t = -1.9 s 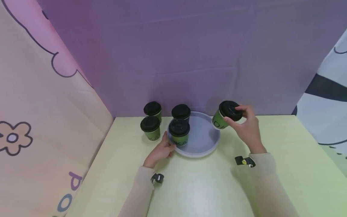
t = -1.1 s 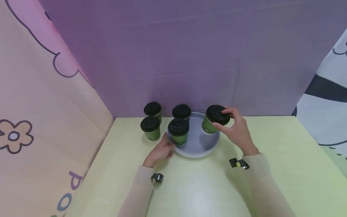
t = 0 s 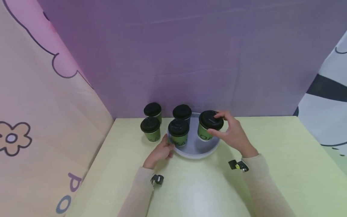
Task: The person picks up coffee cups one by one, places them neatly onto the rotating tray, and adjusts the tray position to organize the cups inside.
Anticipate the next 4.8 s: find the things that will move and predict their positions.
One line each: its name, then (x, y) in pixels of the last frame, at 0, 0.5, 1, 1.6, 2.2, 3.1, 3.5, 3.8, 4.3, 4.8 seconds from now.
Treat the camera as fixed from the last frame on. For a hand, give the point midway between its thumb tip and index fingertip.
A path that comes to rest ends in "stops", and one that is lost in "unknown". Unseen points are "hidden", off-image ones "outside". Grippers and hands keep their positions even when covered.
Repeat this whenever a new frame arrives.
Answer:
green coffee cup with black lid: (209, 125) (206, 129) (202, 133) (200, 135) (198, 136) (195, 138) (194, 138) (194, 138) stops
green coffee cup with black lid: (179, 133) (179, 133) (179, 132) (177, 130) (177, 130) (177, 129) (177, 128) (176, 127) stops
right hand: (212, 123) (210, 127) (204, 132) (202, 134) (201, 136) (197, 138) (196, 138) (194, 138) (201, 129) (207, 127)

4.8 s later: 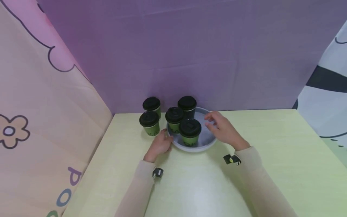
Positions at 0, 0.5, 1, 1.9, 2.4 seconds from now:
green coffee cup with black lid: (190, 131) (190, 131) (186, 131) (184, 130) (183, 130)
green coffee cup with black lid: (175, 120) (175, 120) (176, 116) (176, 114) (176, 113)
left hand: (170, 132) (174, 134) (170, 132) (168, 132) (154, 119)
right hand: (206, 121) (216, 120) (218, 123) stops

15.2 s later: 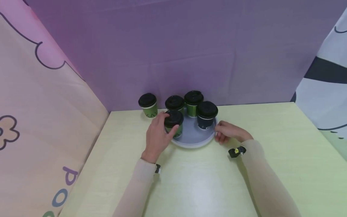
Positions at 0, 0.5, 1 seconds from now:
left hand: (174, 120) (165, 120) (160, 123)
right hand: (216, 131) (219, 122) (217, 122)

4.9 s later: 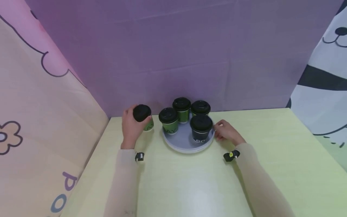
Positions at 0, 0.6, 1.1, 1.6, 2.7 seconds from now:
green coffee cup with black lid: (144, 118) (146, 121) (149, 122) (151, 123) (160, 123)
left hand: (144, 110) (147, 114) (150, 115) (153, 115) (162, 115)

